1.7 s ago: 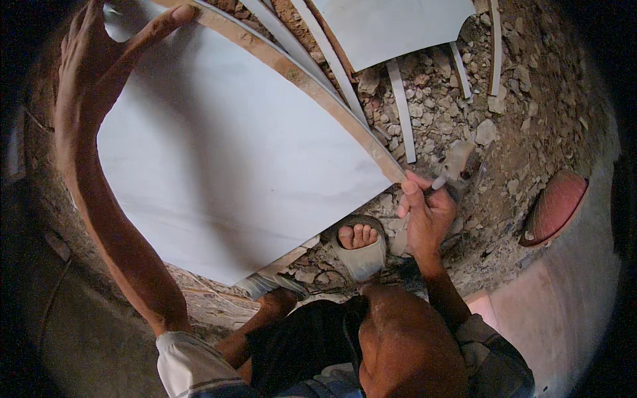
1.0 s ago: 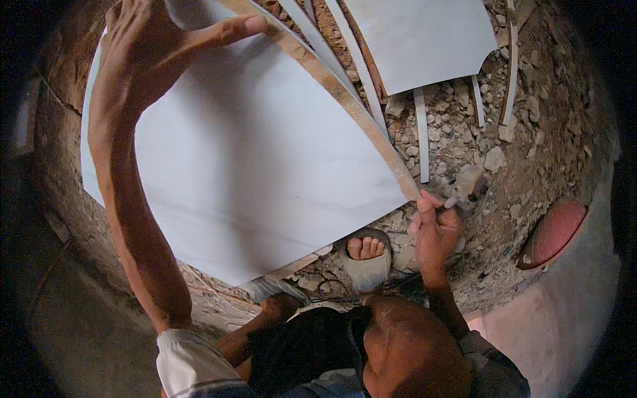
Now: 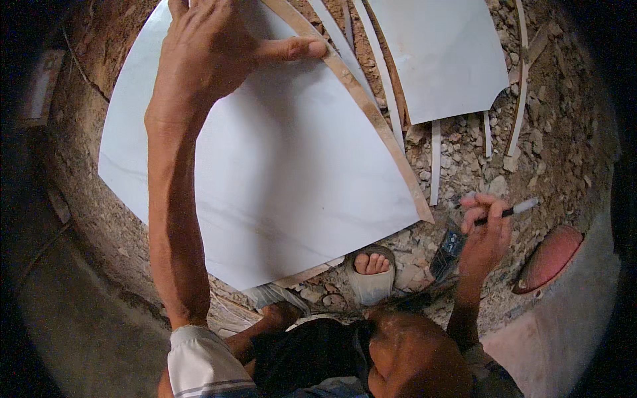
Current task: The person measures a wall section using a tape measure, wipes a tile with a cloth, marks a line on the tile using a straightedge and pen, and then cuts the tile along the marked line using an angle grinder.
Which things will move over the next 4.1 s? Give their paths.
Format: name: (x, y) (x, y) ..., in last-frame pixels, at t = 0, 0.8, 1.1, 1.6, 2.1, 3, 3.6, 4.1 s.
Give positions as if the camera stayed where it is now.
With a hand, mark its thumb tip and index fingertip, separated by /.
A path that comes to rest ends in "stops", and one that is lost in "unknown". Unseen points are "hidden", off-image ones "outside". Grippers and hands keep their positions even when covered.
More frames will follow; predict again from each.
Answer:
long tan straightedge strip: (350, 84) (371, 121) (353, 104) (336, 72) (357, 104) (338, 67) (311, 52) (306, 52)
black and white pen: (503, 213) (443, 244) (453, 231) (453, 227) (455, 224) (466, 33) outside hidden
left hand: (324, 57)/outside (293, 60)/outside (310, 63)/outside (316, 58)/outside (302, 62)/outside (310, 60)/outside (318, 55)/outside (319, 56)/outside
right hand: (491, 202)/(474, 200) (419, 224)/(430, 216) (425, 221)/(427, 217) (427, 219)/(431, 218) (428, 220)/(430, 214) (430, 1)/outside outside outside

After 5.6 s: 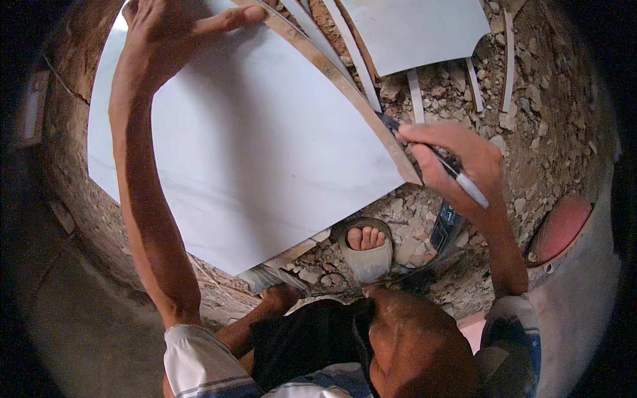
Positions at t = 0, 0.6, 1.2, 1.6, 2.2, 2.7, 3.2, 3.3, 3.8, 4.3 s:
long tan straightedge strip: (323, 66) (310, 62) (265, 101) (175, 147) (176, 236) stops
black and white pen: (443, 162) (486, 247) (369, 232) (327, 257) (325, 246) (373, 319) (354, 297) (359, 294) (153, 248) hidden
small pen cap: hidden hidden hidden hidden (228, 183) (224, 255) (308, 262) (314, 260) (127, 247) hidden
blue angle grinder: (449, 214) (449, 214) (449, 214) (449, 214) (449, 214) (449, 214) (449, 214) (449, 214) (463, 207) (467, 200)
left hand: (262, 20)/outside (233, 4)/outside outside (88, 91)/(75, 82) (183, 205)/(191, 171) (185, 262)/(209, 222) (272, 274)/(301, 226) (284, 268)/(304, 227) (116, 249)/(115, 233) (141, 232)/(136, 232)
right hand: (423, 150)/(413, 130) (460, 222)/(459, 212) (360, 235)/(358, 235) (332, 257)/(323, 254) (319, 264)/(336, 273) (336, 317)/(338, 303) (382, 321)/(354, 299) (377, 312)/(351, 293) (439, 220)/(481, 211) (443, 220)/(464, 206)

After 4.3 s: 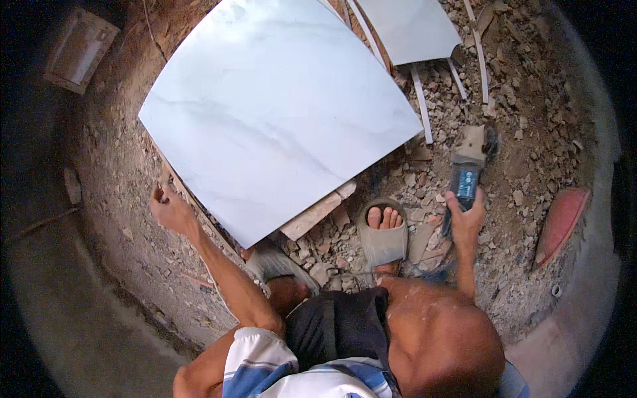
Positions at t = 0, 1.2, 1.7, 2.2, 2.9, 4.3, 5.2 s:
blue angle grinder: (466, 179) (395, 46) (392, 48) (400, 30) (298, 16) outside (258, 2)
large white marble-look tile: (274, 109) (274, 109) (274, 109) (273, 122) (269, 118) stops
left hand: (162, 183)/(156, 186) (349, 32)/(396, 82) (254, 81)/(277, 78) (187, 181)/(187, 188) (187, 117)/(182, 115) outside/(244, 6) outside/(243, 7)
right hand: (447, 193)/(464, 185) (447, 117)/(368, 83) (413, 121)/(358, 83) (400, 71)/(381, 71) (291, 54)/(307, 33) (244, 9)/(256, 2) (263, 21)/(275, 8)

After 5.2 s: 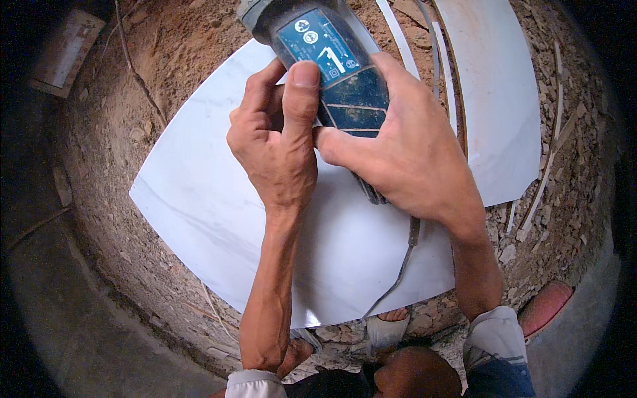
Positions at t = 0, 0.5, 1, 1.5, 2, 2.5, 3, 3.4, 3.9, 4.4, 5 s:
left hand: (307, 66)/(296, 61) (306, 66)/(297, 61) (302, 65)/(297, 62) (297, 67)/(297, 61) (289, 65)/(299, 69) (290, 65)/(300, 70) (294, 67)/(292, 65) (296, 70)/(294, 67) (297, 70)/(295, 68) (295, 66)/(302, 72) (295, 70)/(297, 67)
right hand: (339, 133)/(356, 85) (336, 133)/(355, 83) (334, 131)/(357, 86) (337, 135)/(364, 96) (336, 134)/(367, 101) (338, 136)/(362, 99) (339, 129)/(369, 103) (336, 134)/(360, 100) (336, 136)/(359, 104) (337, 136)/(364, 99) (339, 146)/(377, 102)

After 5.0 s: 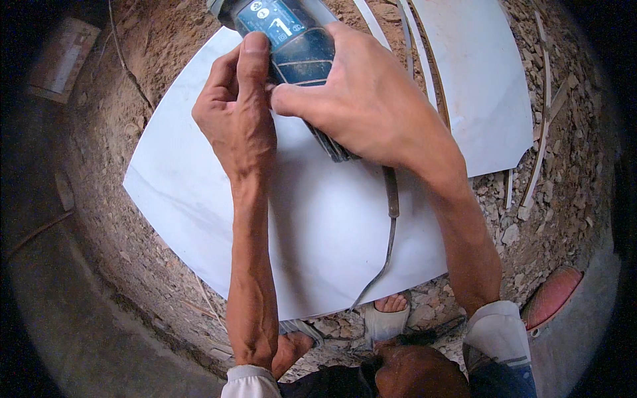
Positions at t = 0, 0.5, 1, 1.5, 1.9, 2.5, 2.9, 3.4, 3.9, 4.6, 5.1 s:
blue angle grinder: (281, 32) (281, 34) (285, 35) (287, 37) (290, 37) (292, 42) (294, 44) (291, 40) (292, 45) stops
left hand: (254, 42)/(263, 45) (253, 45)/(261, 50) (256, 45)/(263, 47) (260, 47)/(265, 51) (260, 50)/(266, 53) (261, 52)/(266, 54) (262, 57)/(267, 60) (258, 50)/(267, 53) (261, 54)/(268, 57) stops
right hand: (280, 88)/(331, 59) (282, 98)/(329, 64) (301, 93)/(339, 68) (299, 102)/(334, 70) (302, 104)/(338, 80) (295, 106)/(342, 76) (302, 105)/(343, 81) (284, 110)/(340, 74) (290, 107)/(346, 80) (312, 118)/(344, 83) (307, 112)/(345, 82)

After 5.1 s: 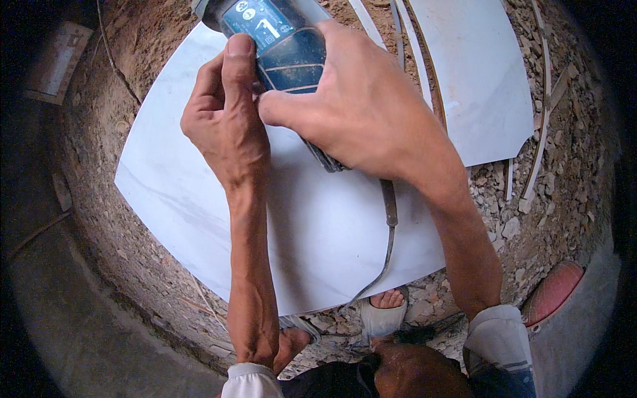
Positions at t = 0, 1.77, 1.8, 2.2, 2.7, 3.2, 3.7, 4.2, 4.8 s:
blue angle grinder: (270, 31) (282, 45) (282, 45) (286, 49) (286, 50) (280, 41) (288, 49) (294, 56) (285, 50)
left hand: (238, 44)/(250, 50) (247, 58)/(255, 60) (248, 58)/(255, 60) (251, 63)/(261, 66) (252, 63)/(261, 67) (244, 51)/(260, 68) (254, 63)/(263, 67) (262, 71)/(268, 71) (253, 67)/(262, 70)
right hand: (269, 91)/(323, 64) (295, 117)/(331, 82) (296, 117)/(331, 82) (298, 124)/(334, 91) (300, 124)/(333, 88) (282, 111)/(315, 71) (308, 126)/(345, 96) (310, 132)/(341, 93) (304, 131)/(337, 92)

